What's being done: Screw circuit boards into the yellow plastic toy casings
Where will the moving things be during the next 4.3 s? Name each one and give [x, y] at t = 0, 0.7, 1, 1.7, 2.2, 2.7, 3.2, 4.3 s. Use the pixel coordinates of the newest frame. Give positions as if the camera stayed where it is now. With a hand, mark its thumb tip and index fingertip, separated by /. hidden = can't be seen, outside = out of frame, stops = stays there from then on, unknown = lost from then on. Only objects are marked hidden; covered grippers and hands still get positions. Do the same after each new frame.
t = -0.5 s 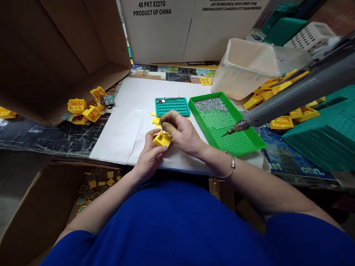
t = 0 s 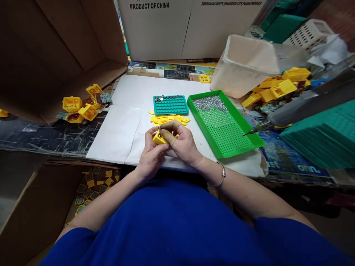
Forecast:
yellow plastic toy casing: [160, 138] [161, 139] [161, 140] [158, 149] [140, 144] [154, 143] [174, 143] [195, 142]
small flat yellow plastic cover: hidden hidden hidden hidden [163, 134] [165, 139] [181, 138] hidden
left hand: [170, 145]/[158, 128] [166, 141]/[160, 130] [166, 147]/[163, 133] [161, 147]/[163, 142] [143, 141]/[143, 136] [158, 139]/[157, 135] [178, 141]/[177, 136] [207, 138]/[199, 138]
right hand: [162, 131]/[160, 130] [167, 137]/[167, 138] [168, 143]/[167, 144] [168, 132]/[169, 133] [162, 135]/[164, 137] [168, 138]/[165, 139] [186, 142]/[181, 142] unknown

